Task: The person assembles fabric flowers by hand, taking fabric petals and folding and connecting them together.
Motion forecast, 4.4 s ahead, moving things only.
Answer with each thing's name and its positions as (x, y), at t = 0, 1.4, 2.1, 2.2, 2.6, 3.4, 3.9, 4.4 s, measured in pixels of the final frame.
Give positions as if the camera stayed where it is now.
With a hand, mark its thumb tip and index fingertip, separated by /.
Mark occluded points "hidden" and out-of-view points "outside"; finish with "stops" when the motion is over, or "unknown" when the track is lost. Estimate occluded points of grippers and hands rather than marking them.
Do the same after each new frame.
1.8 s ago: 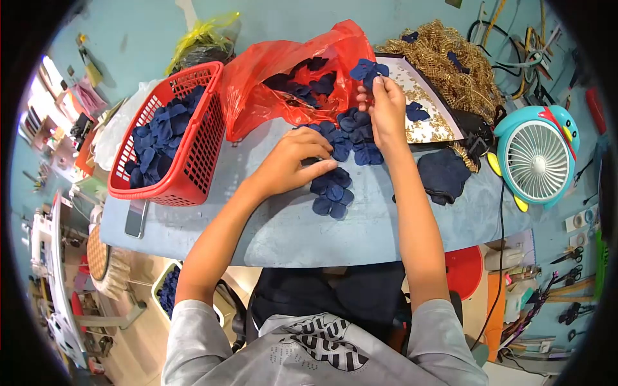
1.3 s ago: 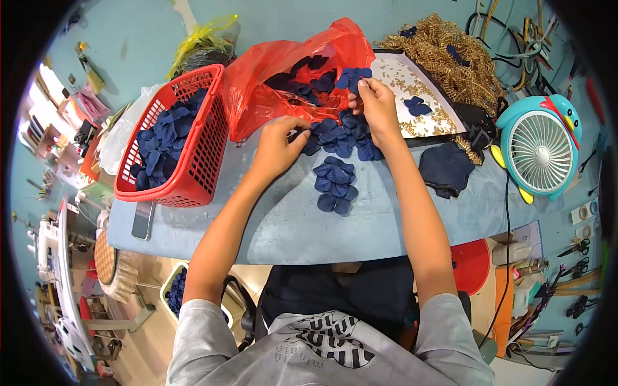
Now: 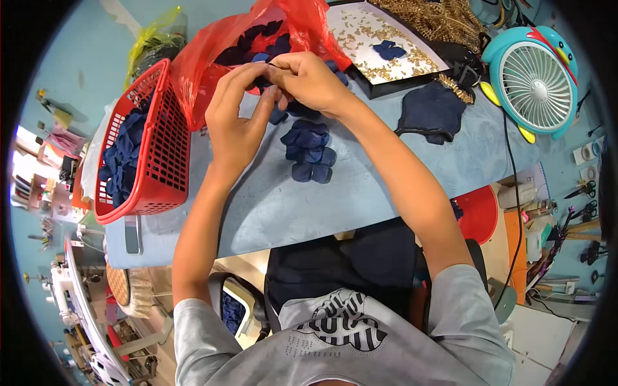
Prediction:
stack of navy fabric petals: (263, 66) (263, 67) (260, 76) (256, 73) (259, 80) (262, 86) (259, 80) (264, 73)
left hand: (271, 88)/(265, 65) (254, 85)/(256, 85) (253, 86)/(252, 80) (254, 86)/(254, 83) (252, 84)/(251, 85) (250, 85)/(252, 84) (244, 80)/(243, 79) (232, 85)/(232, 79)
right hand: (262, 70)/(268, 87) (266, 75)/(269, 91) (262, 78)/(263, 76) (262, 81)/(262, 79) (272, 79)/(265, 75) (273, 79)/(270, 81) (267, 72)/(266, 61) (288, 69)/(286, 60)

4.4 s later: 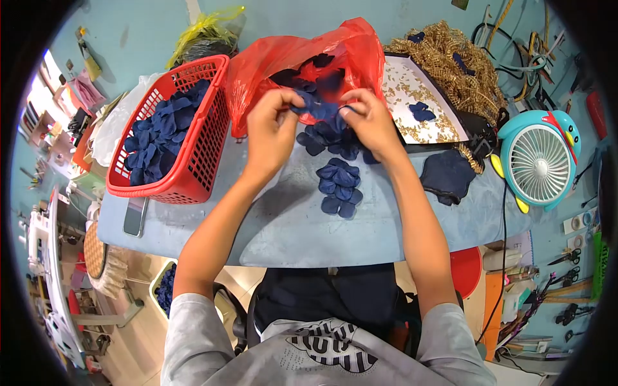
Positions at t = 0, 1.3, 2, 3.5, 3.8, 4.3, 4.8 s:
stack of navy fabric petals: (323, 108) (318, 106) (332, 115) (308, 111) (315, 116) stops
left hand: (295, 109)/(297, 104) (117, 104)/(96, 102) (326, 115)/(325, 110) (304, 120)/(295, 99) (281, 105)/(277, 96) (313, 129)/(306, 115) (308, 131)/(305, 113)
right hand: (342, 111)/(342, 101) (333, 109)/(329, 106) (337, 108)/(334, 124) (317, 125)/(306, 128) (321, 117)/(325, 119) (318, 113)/(321, 134) (323, 106)/(310, 131)

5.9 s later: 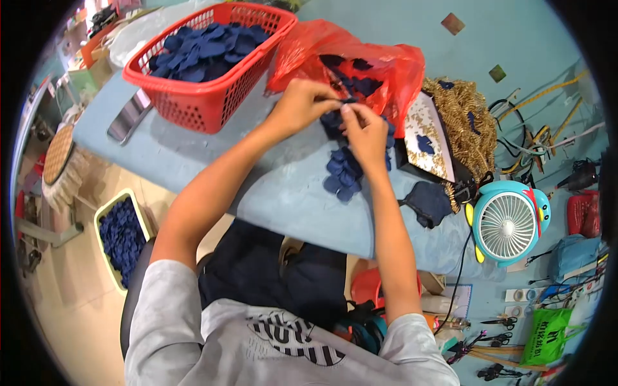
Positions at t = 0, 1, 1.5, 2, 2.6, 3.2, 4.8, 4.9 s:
stack of navy fabric petals: (346, 104) (372, 104) (329, 116) (358, 98) (363, 129) (361, 131) hidden hidden
left hand: (336, 105)/(334, 100) (343, 226)/(340, 220) (319, 335)/(319, 333) (365, 247)/(366, 236) (358, 136)/(368, 124) (358, 135)/(367, 122) unknown
right hand: (346, 108)/(343, 111) (372, 104)/(362, 110) (331, 117)/(328, 119) (367, 108)/(363, 111) (294, 285)/(298, 284) (305, 343)/(305, 338) unknown

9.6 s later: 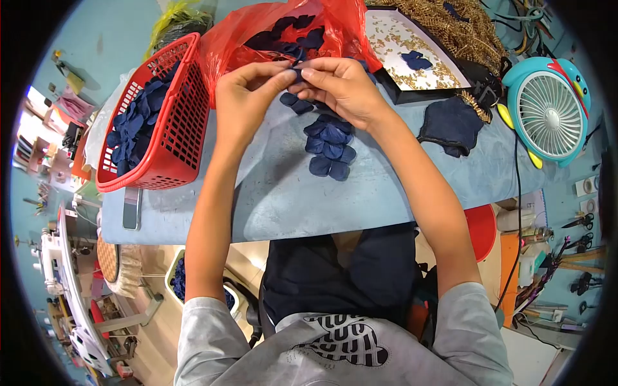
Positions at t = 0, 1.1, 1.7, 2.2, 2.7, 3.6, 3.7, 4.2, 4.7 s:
stack of navy fabric petals: (298, 73) (296, 70) (306, 76) (300, 78) (292, 83) (294, 71) (286, 73) (297, 82) (337, 58)
left hand: (288, 74)/(287, 70) (165, 49)/(145, 32) (313, 95)/(303, 74) (259, 73)/(253, 65) (120, 67)/(112, 55) (288, 88)/(282, 86) (288, 90)/(278, 90) (282, 80)/(282, 79) (252, 63)/(255, 69)
right hand: (305, 72)/(296, 72) (301, 72)/(300, 82) (305, 62)/(317, 91) (302, 67)/(325, 97) (297, 84)/(293, 91) (296, 79)/(288, 95) (295, 80)/(287, 96) (305, 90)/(300, 96) (341, 64)/(337, 70)

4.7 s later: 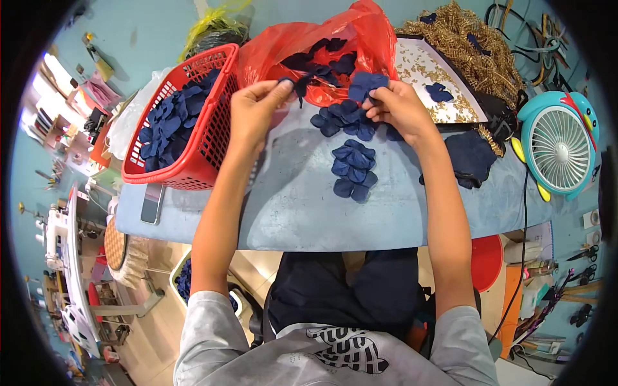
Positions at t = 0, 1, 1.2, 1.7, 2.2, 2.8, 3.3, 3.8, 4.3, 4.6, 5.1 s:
stack of navy fabric petals: (368, 88) (335, 107) (331, 108) (336, 117) (333, 123) (315, 131) (357, 92) (345, 146) (355, 146) (354, 128) (343, 109)
navy fabric petal: (297, 88) hidden hidden hidden hidden hidden (305, 138) (136, 74) (161, 93) hidden hidden
left hand: (291, 84)/(293, 90) (316, 100)/(325, 113) (319, 106)/(323, 114) (329, 120)/(327, 126) (327, 119)/(330, 123) (312, 124)/(303, 132) (312, 116)/(312, 121) (160, 99)/(153, 100) (169, 88)/(162, 106) (164, 99)/(170, 94) (332, 109)/(330, 96)
right hand: (372, 94)/(368, 99) (344, 111)/(338, 114) (339, 113)/(336, 112) (342, 95)/(340, 93) (337, 109)/(337, 98) (327, 125)/(325, 113) (364, 80)/(359, 78) (333, 139)/(337, 125) (345, 140)/(354, 137) (348, 115)/(349, 119) (347, 91)/(345, 101)

